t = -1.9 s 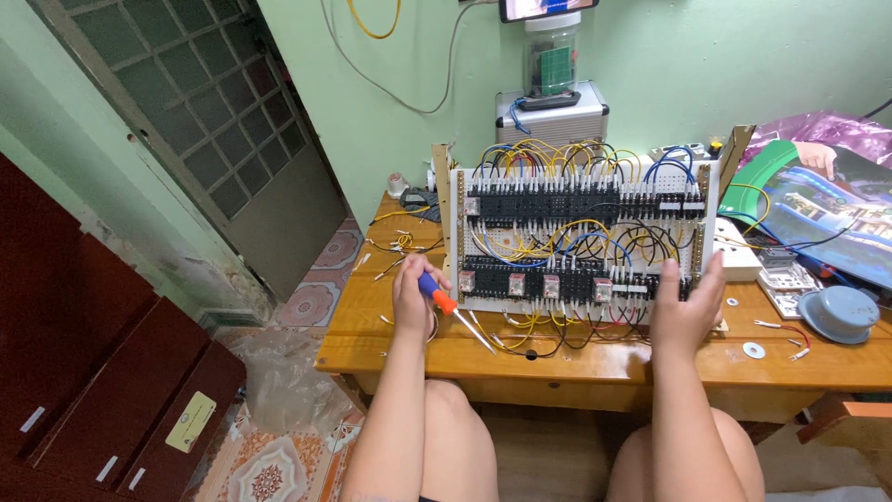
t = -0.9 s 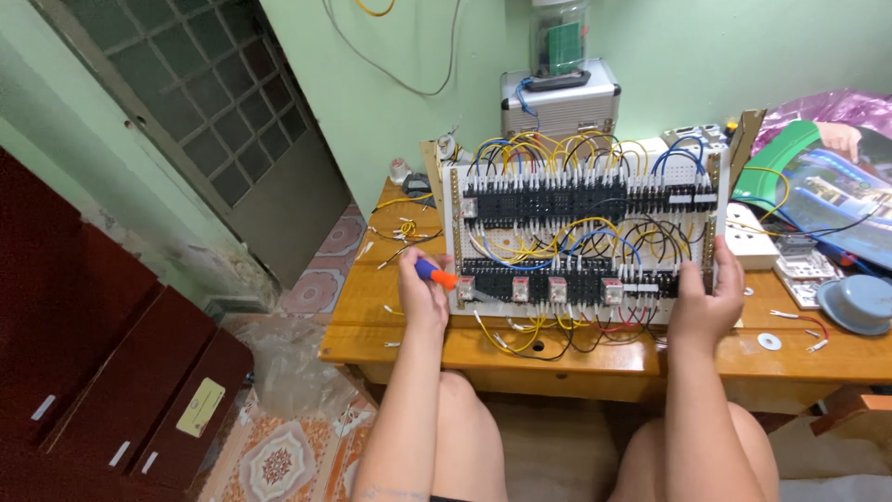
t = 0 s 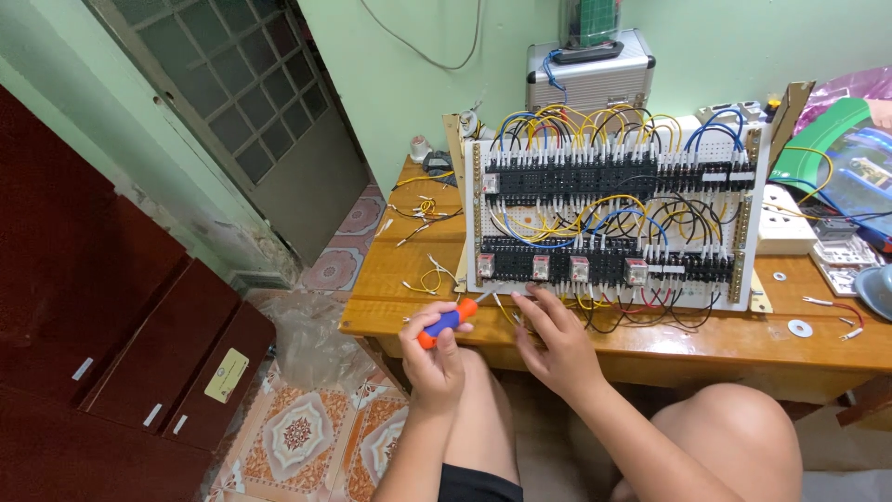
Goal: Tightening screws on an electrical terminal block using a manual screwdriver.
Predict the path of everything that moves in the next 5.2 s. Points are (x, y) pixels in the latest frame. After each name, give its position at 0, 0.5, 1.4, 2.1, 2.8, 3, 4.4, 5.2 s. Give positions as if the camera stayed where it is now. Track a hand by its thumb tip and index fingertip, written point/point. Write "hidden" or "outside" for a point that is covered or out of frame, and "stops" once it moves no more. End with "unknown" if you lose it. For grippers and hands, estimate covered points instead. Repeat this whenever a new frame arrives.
orange and blue screwdriver: (464, 310) (512, 302) (578, 304) (566, 309) (573, 306) (557, 320) (409, 417) (542, 315)
left hand: (446, 332)/(440, 319) (503, 321)/(491, 307) (594, 340)/(593, 305) (590, 351)/(582, 303) (599, 323)/(564, 270) (548, 333)/(543, 306) (383, 441)/(379, 432) (546, 354)/(533, 330)
right hand: (521, 324)/(514, 298) (548, 303)/(549, 295) (564, 316)/(570, 313) (558, 316)/(569, 317) (559, 316)/(572, 322) (555, 321)/(567, 321) (507, 313)/(514, 309) (584, 338)/(583, 318)

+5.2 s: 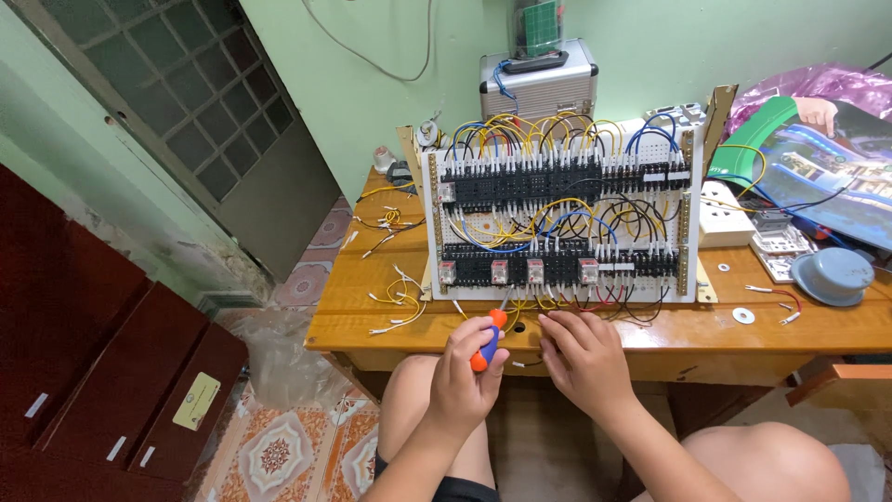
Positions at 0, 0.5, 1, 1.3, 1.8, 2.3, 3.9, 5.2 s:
orange and blue screwdriver: (496, 321) (511, 317) (513, 312) (516, 315) (518, 315) (519, 316) (521, 297) hidden
yellow jumper wire: (519, 315) hidden hidden hidden hidden hidden hidden (396, 286)
left hand: (502, 359)/(489, 336) (508, 345)/(499, 321) (516, 349)/(505, 325) (523, 355)/(512, 332) (528, 350)/(515, 330) (528, 350)/(516, 330) (549, 325)/(542, 267) unknown
right hand: (544, 339)/(541, 319) (528, 302)/(533, 304) (527, 306)/(528, 309) (529, 312)/(529, 306) (529, 310)/(530, 305) (530, 309)/(531, 305) (544, 313)/(541, 323) (421, 301)/(419, 305)

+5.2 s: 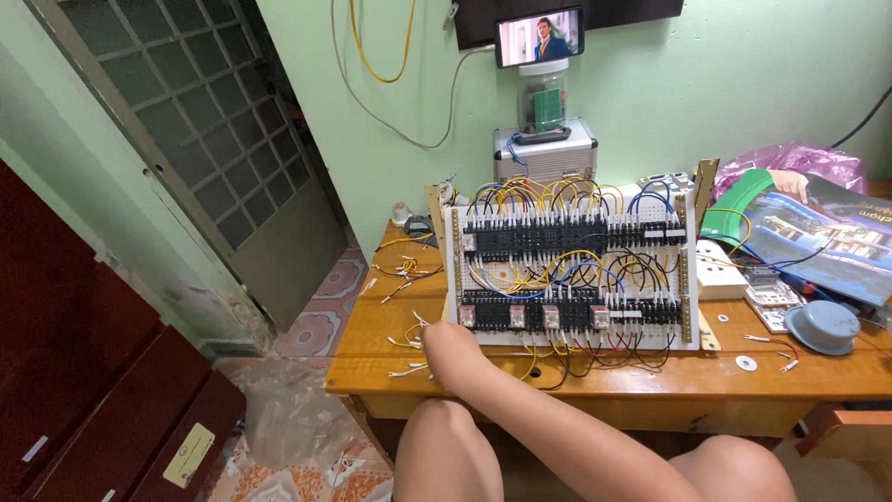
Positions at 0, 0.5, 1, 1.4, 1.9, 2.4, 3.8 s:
orange and blue screwdriver: hidden hidden (475, 463) (512, 375) (530, 362) (538, 358) (531, 361)
yellow jumper wire: (414, 335) (412, 338) (421, 358) stops
right hand: (437, 351)/(436, 355) (421, 360)/(427, 342) (605, 361)/(605, 354) (549, 368)/(549, 357) (537, 360)/(540, 354) (548, 363)/(545, 361) (550, 372)/(546, 369)

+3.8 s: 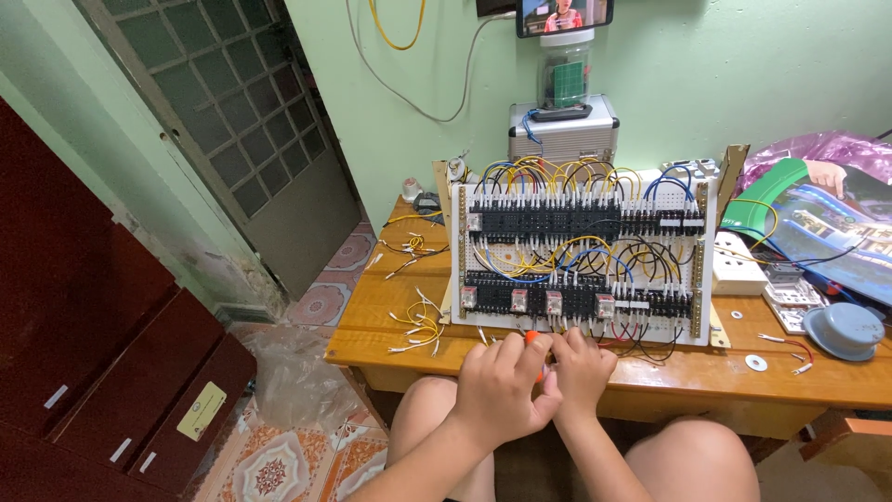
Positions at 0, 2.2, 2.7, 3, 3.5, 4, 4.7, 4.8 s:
orange and blue screwdriver: (531, 339) hidden hidden hidden (455, 373) (523, 348) (541, 334) (557, 342)
yellow jumper wire with white ends: (485, 340) (414, 321) (412, 320) (412, 325) (412, 325) (412, 325) hidden hidden
right hand: (552, 352)/(549, 349) (433, 326)/(434, 319) (427, 320)/(428, 313) (428, 335)/(423, 324) (540, 355)/(546, 327) (556, 338)/(564, 314) (550, 342)/(555, 332) (552, 349)/(556, 333)

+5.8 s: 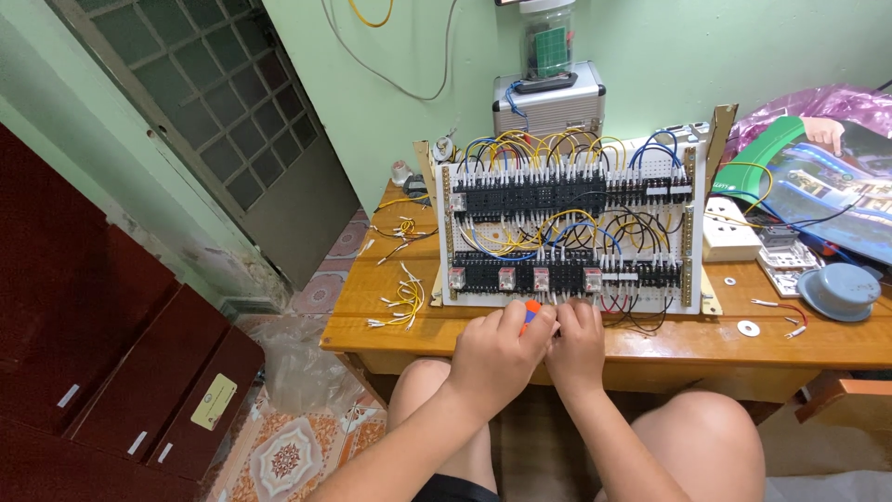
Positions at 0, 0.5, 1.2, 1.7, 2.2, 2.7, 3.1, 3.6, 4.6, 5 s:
orange and blue screwdriver: (532, 308) (526, 305) (525, 307) (533, 321) (560, 324) (584, 312) (591, 312) (606, 307) (579, 325) (568, 403)
black jumper wire: hidden hidden (544, 337) (558, 337) (580, 337) stops
short yellow jumper wire: hidden hidden hidden (609, 370) hidden hidden hidden hidden (589, 344) (587, 343)
left hand: (539, 326)/(546, 311) (548, 334)/(541, 299) (526, 336)/(530, 310) (533, 346)/(533, 331) (559, 344)/(558, 329) (585, 341)/(587, 335) (590, 340)/(597, 331) (612, 315)/(625, 300) (573, 330)/(563, 330) (578, 394)/(570, 350)
right hand: (547, 322)/(555, 323) (543, 324)/(552, 324) (549, 344)/(557, 346) (594, 365)/(599, 361) (605, 345)/(600, 338) (595, 307)/(597, 311) (599, 314)/(596, 310) (598, 319)/(598, 307) (600, 327)/(594, 321) (590, 312)/(592, 318)

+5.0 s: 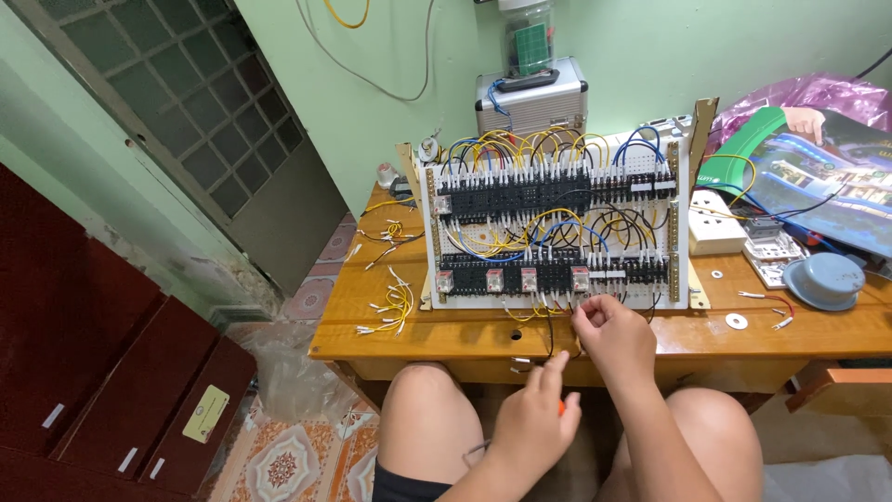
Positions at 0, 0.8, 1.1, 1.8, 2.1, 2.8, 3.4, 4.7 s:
orange and blue screwdriver: (560, 407) (502, 393) (393, 338) (485, 336) (535, 314) (541, 311) (539, 311) hidden
short yellow jumper wire: (578, 346) (518, 425) (388, 312) (396, 311) (396, 311) (396, 311) (396, 311) hidden
left hand: (571, 398)/(561, 352) (535, 388)/(534, 389) (414, 324)/(410, 324) (489, 347)/(480, 320) (537, 331)/(525, 318) (546, 324)/(537, 318) (544, 329)/(537, 325) (566, 321)/(551, 274)
right hand: (580, 313)/(582, 319) (575, 313)/(582, 328) (564, 324)/(569, 326) (551, 321)/(552, 316) (553, 322)/(553, 313) (552, 325)/(550, 317) stops

